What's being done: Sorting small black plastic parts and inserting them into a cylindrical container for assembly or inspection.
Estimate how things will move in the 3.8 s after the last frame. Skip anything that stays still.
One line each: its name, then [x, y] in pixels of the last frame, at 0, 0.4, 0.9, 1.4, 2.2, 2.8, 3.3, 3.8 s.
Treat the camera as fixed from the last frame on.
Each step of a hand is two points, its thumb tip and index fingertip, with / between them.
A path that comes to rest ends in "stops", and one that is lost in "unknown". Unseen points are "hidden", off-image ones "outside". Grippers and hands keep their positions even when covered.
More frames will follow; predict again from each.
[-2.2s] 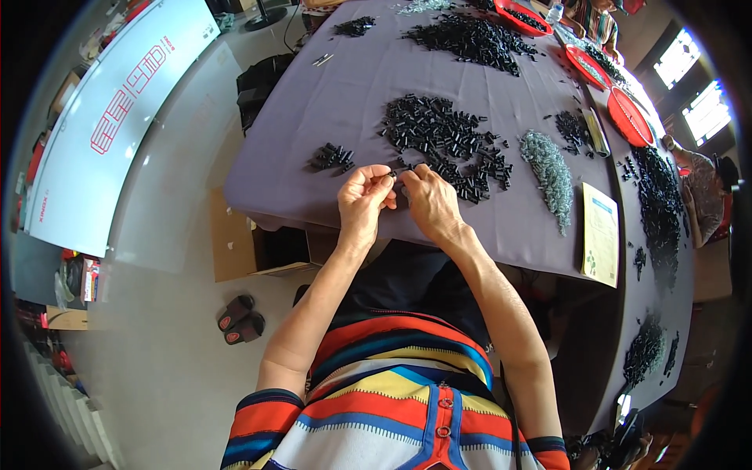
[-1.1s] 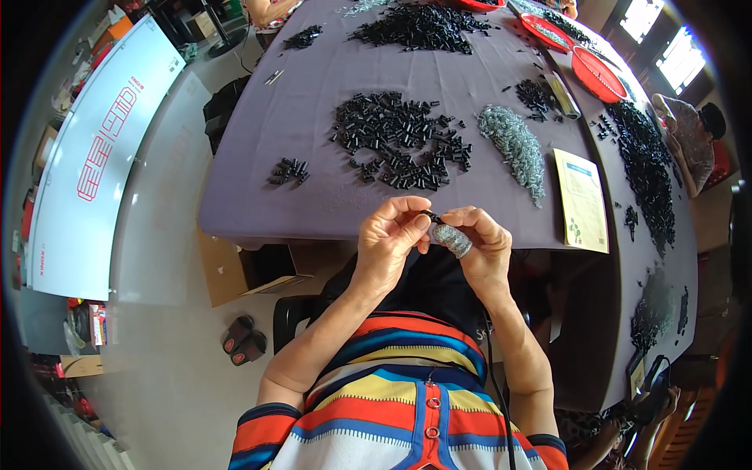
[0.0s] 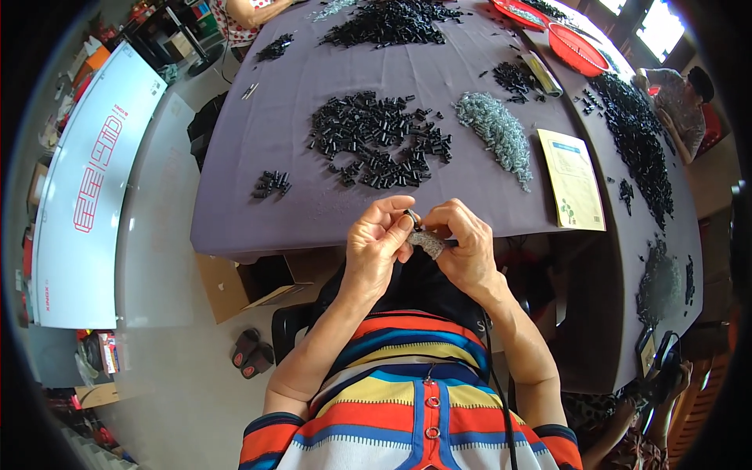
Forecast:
small black plastic clip: [412, 219] [415, 228] [414, 227] [418, 235] [394, 223] hidden hidden hidden
left hand: [407, 218]/[409, 200] [407, 221]/[407, 202] [405, 225]/[406, 205] [410, 230]/[409, 207] [390, 220]/[382, 201] [298, 198]/[300, 190] [292, 193]/[294, 187] [288, 195]/[290, 183]
right hand: [426, 238]/[425, 219] [420, 245]/[413, 214] [407, 256]/[407, 213] [404, 260]/[408, 227] [426, 237]/[423, 205] [534, 195]/[526, 187] [535, 200]/[523, 189] [526, 194]/[524, 189]

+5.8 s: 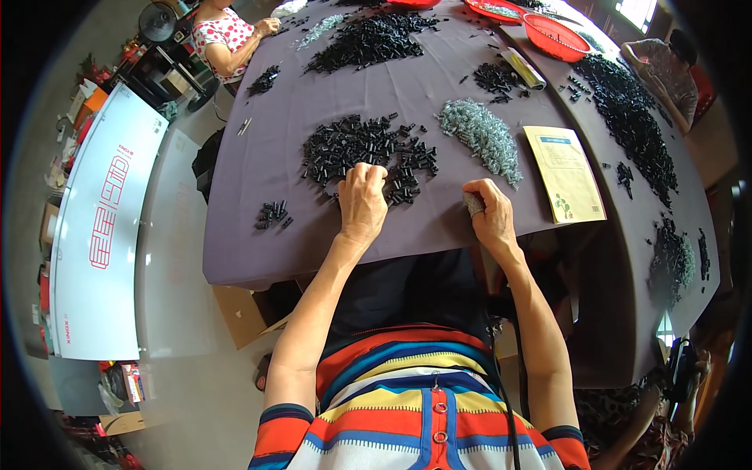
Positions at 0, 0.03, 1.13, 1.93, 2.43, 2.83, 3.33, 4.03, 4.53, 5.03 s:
small black plastic part: hidden hidden [407, 231] [390, 234] [343, 222] [343, 221] [333, 220] [365, 226] [393, 229] [391, 228]
small black plastic part: hidden hidden hidden hidden hidden hidden hidden [379, 223] [397, 232] [397, 233]
left hand: [380, 183]/[384, 177] [382, 182]/[384, 176] [399, 226]/[402, 219] [377, 231]/[382, 228] [333, 223]/[335, 217] [334, 223]/[336, 217] [324, 222]/[325, 217] [354, 223]/[357, 218] [384, 223]/[387, 217] [381, 228]/[383, 216]
right hand: [478, 202]/[470, 188] [477, 201]/[470, 188] [426, 245]/[418, 228] [397, 238]/[397, 222] [396, 203]/[391, 196] [393, 209]/[387, 197] [372, 202]/[364, 196] [399, 240]/[384, 220] [416, 249]/[402, 232] [417, 250]/[405, 234]

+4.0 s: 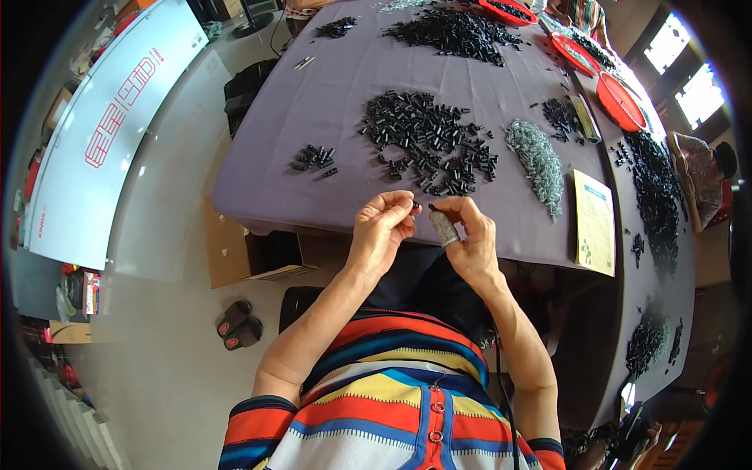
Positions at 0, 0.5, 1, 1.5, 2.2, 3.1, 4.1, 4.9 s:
small black plastic part: [415, 204] [449, 217] [450, 216] [452, 218] [449, 218] [458, 236] [446, 232] hidden
small black plastic part: [432, 207] [454, 221] [454, 223] [455, 225] [454, 226] [459, 240] [446, 236] hidden
left hand: [406, 198]/[409, 194] [442, 209]/[446, 204] [440, 213]/[447, 201] [446, 218]/[450, 206] [446, 218]/[449, 203] [450, 230]/[452, 209] [440, 227]/[438, 206] [326, 179]/[325, 173]
right hand: [445, 230]/[440, 206] [463, 244]/[461, 224] [465, 245]/[464, 227] [467, 250]/[465, 229] [457, 245]/[468, 220] [442, 258]/[454, 223] [439, 248]/[446, 225] [550, 224]/[548, 217]

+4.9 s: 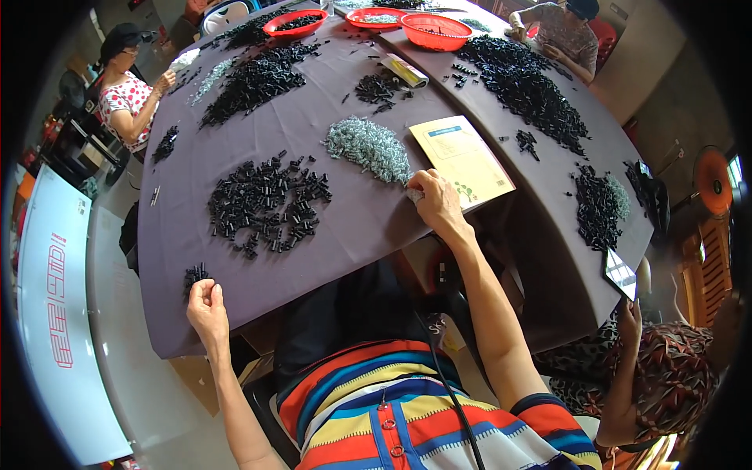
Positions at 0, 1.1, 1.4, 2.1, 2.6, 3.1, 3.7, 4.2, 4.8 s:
small black plastic part: hidden hidden hidden hidden [309, 255] [312, 255] [314, 268] [278, 268] [280, 265]
left hand: [216, 286]/[212, 282] [218, 283]/[215, 278] [282, 262]/[278, 259] [305, 243]/[300, 241] [309, 258]/[303, 245] [303, 254]/[302, 247] [303, 265]/[304, 264] [268, 269]/[267, 265] [269, 267]/[270, 263]
right hand: [419, 190]/[413, 186] [417, 192]/[412, 187] [398, 202]/[384, 192] [357, 237]/[342, 229] [330, 256]/[324, 248] [326, 266]/[320, 250] [323, 273]/[322, 257] [304, 253]/[294, 243] [311, 249]/[308, 239]

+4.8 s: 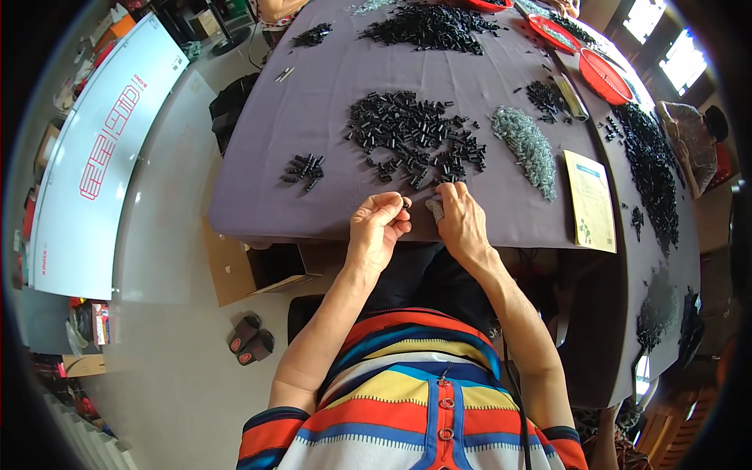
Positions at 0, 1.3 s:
small black plastic part: [407, 202] [424, 216]
left hand: [395, 198]/[396, 195] [414, 208]/[412, 205]
right hand: [437, 203]/[440, 193] [438, 233]/[438, 219]

